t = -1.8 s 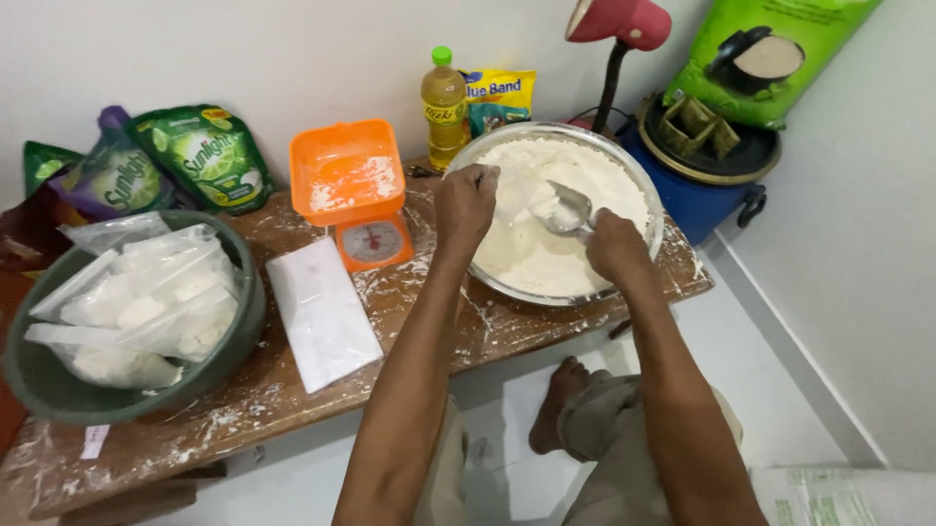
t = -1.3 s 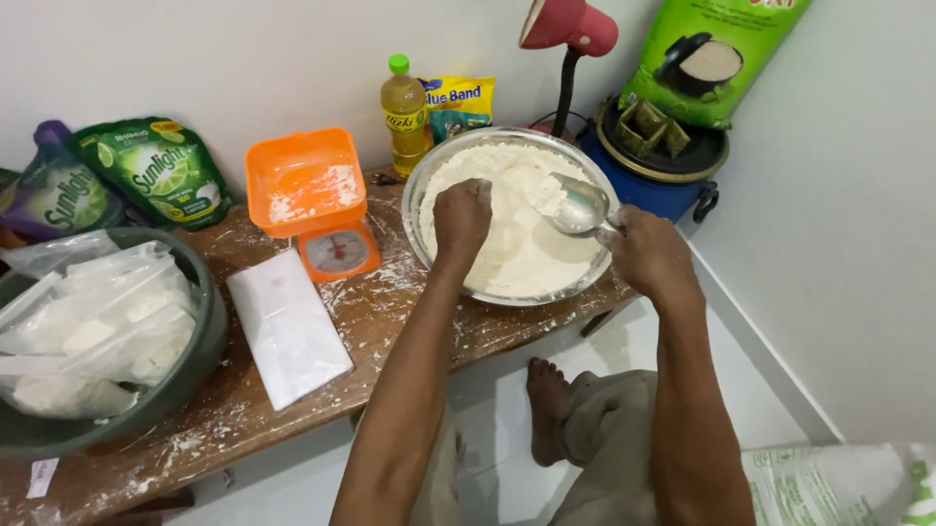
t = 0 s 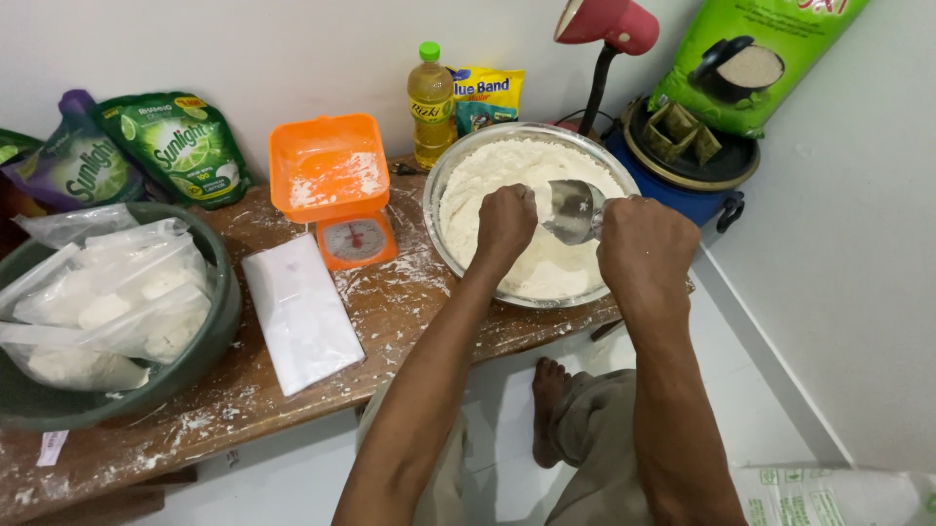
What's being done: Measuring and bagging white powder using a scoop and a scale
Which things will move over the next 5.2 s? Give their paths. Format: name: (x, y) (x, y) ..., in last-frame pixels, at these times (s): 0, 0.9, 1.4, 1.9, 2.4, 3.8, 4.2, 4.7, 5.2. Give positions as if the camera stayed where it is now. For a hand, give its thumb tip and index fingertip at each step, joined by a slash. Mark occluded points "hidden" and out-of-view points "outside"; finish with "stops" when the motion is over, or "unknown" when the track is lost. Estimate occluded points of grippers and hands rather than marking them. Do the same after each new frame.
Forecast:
metal scoop: (576, 212) (544, 236) (529, 249) (519, 250) stops
clear plastic bag: (538, 219) (508, 209) (516, 208) (519, 217) (513, 213) (309, 113) (286, 143) (291, 153) (276, 155)
left hand: (523, 197)/(526, 199) (498, 174)/(505, 166) (513, 181)/(517, 173) (526, 191)/(526, 181) (492, 193)/(490, 192) (256, 70)/(272, 77) (241, 107)/(253, 115) (260, 126)/(261, 131) (205, 156)/(219, 155)
right hand: (625, 221)/(620, 234) (586, 247)/(584, 254) (570, 251)/(567, 261) (548, 222)/(548, 224) (543, 215)/(541, 216) (366, 89)/(366, 102) (317, 120)/(324, 136) (307, 136)/(313, 161) (355, 167)/(358, 181)

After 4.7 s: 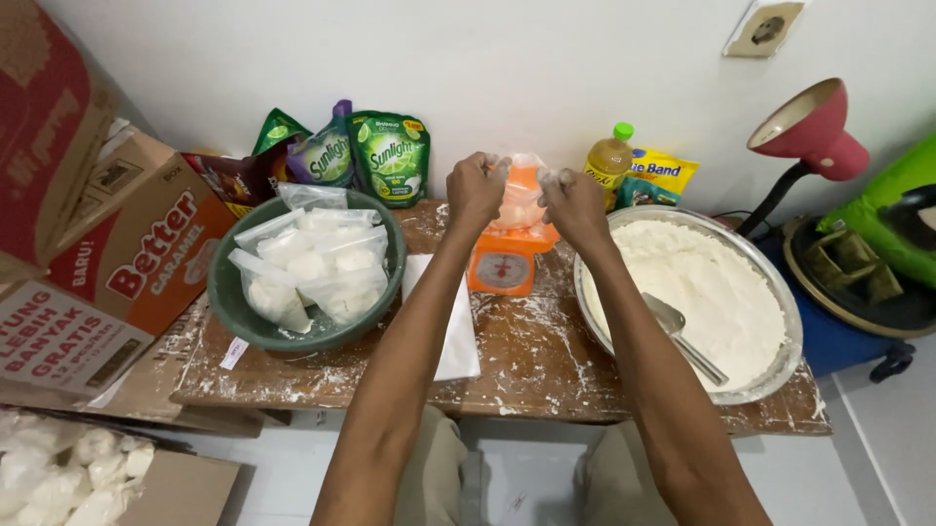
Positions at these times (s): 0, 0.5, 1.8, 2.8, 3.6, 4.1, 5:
clear plastic bag: (521, 193) (517, 194) (517, 194) (528, 177) (682, 246) (675, 289) (666, 271)
left hand: (504, 166)/(498, 168) (474, 183)/(475, 183) (455, 205)/(464, 209) (505, 168)/(511, 160) (651, 242)/(645, 222) (667, 256)/(655, 259) (656, 242)/(649, 250)
right hand: (544, 185)/(537, 204) (580, 222)/(573, 232) (584, 237)/(573, 238) (553, 177)/(546, 193) (719, 255)/(706, 273) (709, 287)/(696, 289) (696, 337)/(692, 337)

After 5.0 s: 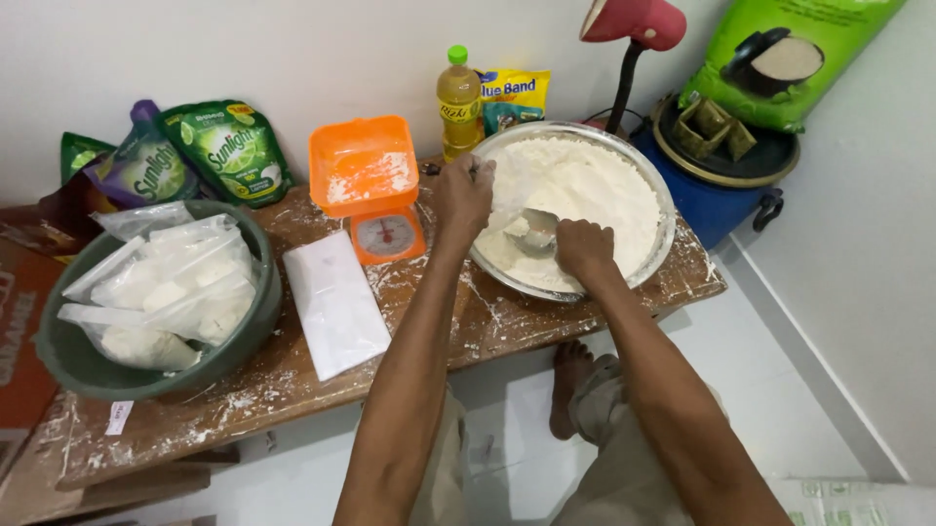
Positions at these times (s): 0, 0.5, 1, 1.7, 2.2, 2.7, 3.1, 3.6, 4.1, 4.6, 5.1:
metal scoop: (537, 232) (560, 214) (624, 192) (591, 209) (580, 209) (591, 202) (629, 195) (546, 242) (547, 250) stops
clear plastic bag: (506, 190) (520, 187) (549, 209) (556, 222) (556, 223) (555, 220) (543, 206) (532, 192) (541, 197) (545, 206) (544, 193)
left hand: (487, 164)/(487, 174) (495, 169)/(502, 177) (522, 194)/(522, 190) (541, 212)/(532, 199) (543, 213)/(535, 201) (534, 207)/(532, 198) (517, 179)/(523, 181) (513, 172)/(517, 174) (523, 174)/(531, 169) (535, 184)/(522, 174) (522, 174)/(520, 174)
right hand: (569, 246)/(567, 247) (591, 234)/(592, 232) (665, 219)/(665, 213) (638, 220)/(639, 218) (634, 213)/(631, 214) (645, 207)/(641, 211) (682, 215)/(680, 219) (584, 250)/(583, 249) (594, 238)/(592, 244) (566, 201)/(556, 206) (575, 190)/(564, 195)

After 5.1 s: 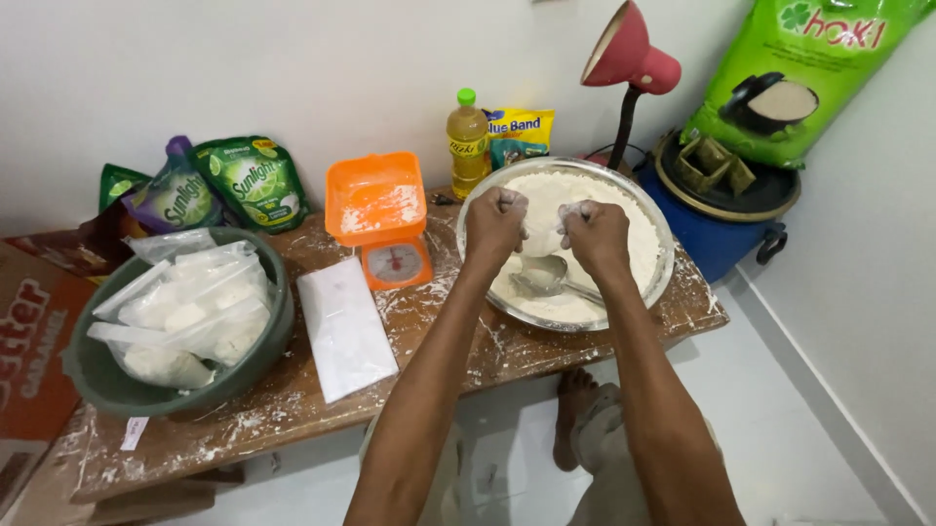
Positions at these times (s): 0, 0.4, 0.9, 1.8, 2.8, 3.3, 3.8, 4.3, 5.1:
clear plastic bag: (543, 222) (517, 201) (447, 166) (359, 180) (358, 182) (358, 182) (358, 182) (358, 182) (349, 168)
left hand: (521, 204)/(520, 205) (492, 179)/(491, 176) (410, 144)/(412, 145) (318, 166)/(324, 169) (290, 231)/(297, 226) (296, 252)/(300, 242) (298, 223)/(299, 217) (301, 193)/(292, 178) (312, 152)/(324, 160)
right hand: (572, 220)/(561, 224) (548, 197)/(538, 210) (477, 163)/(470, 180) (371, 174)/(372, 189) (414, 226)/(417, 234) (443, 236)/(437, 242) (414, 228)/(410, 224) (368, 186)/(370, 170) (362, 160)/(366, 173)

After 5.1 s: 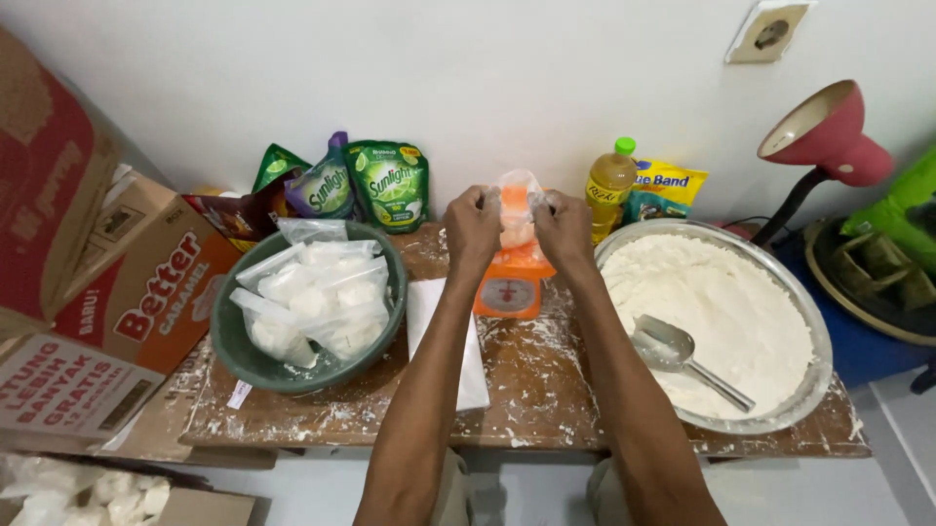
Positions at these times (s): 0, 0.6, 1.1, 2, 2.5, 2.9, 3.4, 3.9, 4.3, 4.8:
metal scoop: (677, 354) (677, 354) (677, 354) (686, 360) (663, 339) (699, 333) (787, 344) (779, 353) (764, 354) (765, 353)
clear plastic bag: (515, 209) (578, 222) (656, 270) (688, 308) (686, 306) (688, 306) (695, 325) (690, 330) stops
left hand: (491, 191)/(497, 199) (545, 211)/(559, 215) (632, 260)/(624, 262) (693, 280)/(676, 296) (688, 282)/(677, 294) (687, 281)/(681, 298) (685, 297)/(686, 306) (681, 303)/(680, 322) (684, 309)/(682, 311) (681, 311)/(678, 313)
right hand: (538, 209)/(535, 221) (617, 226)/(612, 250) (705, 272)/(697, 306) (731, 385)/(735, 381) (695, 370)/(694, 369) (731, 368)/(731, 367) (833, 384)/(832, 382) (837, 392)/(825, 380) (827, 376)/(822, 376) (821, 372)/(817, 376)

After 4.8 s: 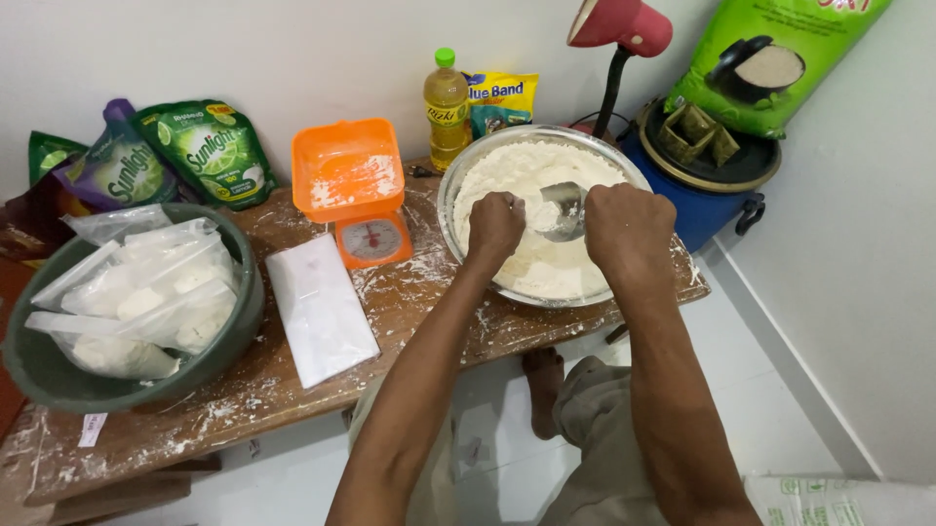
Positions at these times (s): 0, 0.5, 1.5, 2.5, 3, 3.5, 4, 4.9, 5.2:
metal scoop: (562, 212) (570, 202) (557, 245) (539, 250) stops
clear plastic bag: (531, 226) (532, 223) (524, 205) (528, 202) (529, 178) (464, 146) (324, 114) (325, 162) (325, 162)
left hand: (512, 204)/(513, 208) (511, 203)/(512, 206) (508, 176)/(510, 178) (509, 194)/(502, 177) (498, 161)/(505, 157) (426, 122)/(436, 116) (271, 109)/(283, 88) (267, 160)/(270, 146) (269, 190)/(280, 187)
right hand: (608, 216)/(608, 221) (616, 211)/(614, 217) (599, 246)/(598, 241) (557, 209)/(554, 203) (564, 178)/(552, 186) (503, 133)/(493, 142) (358, 90)/(356, 110) (377, 164)/(381, 152) (409, 186)/(401, 175)

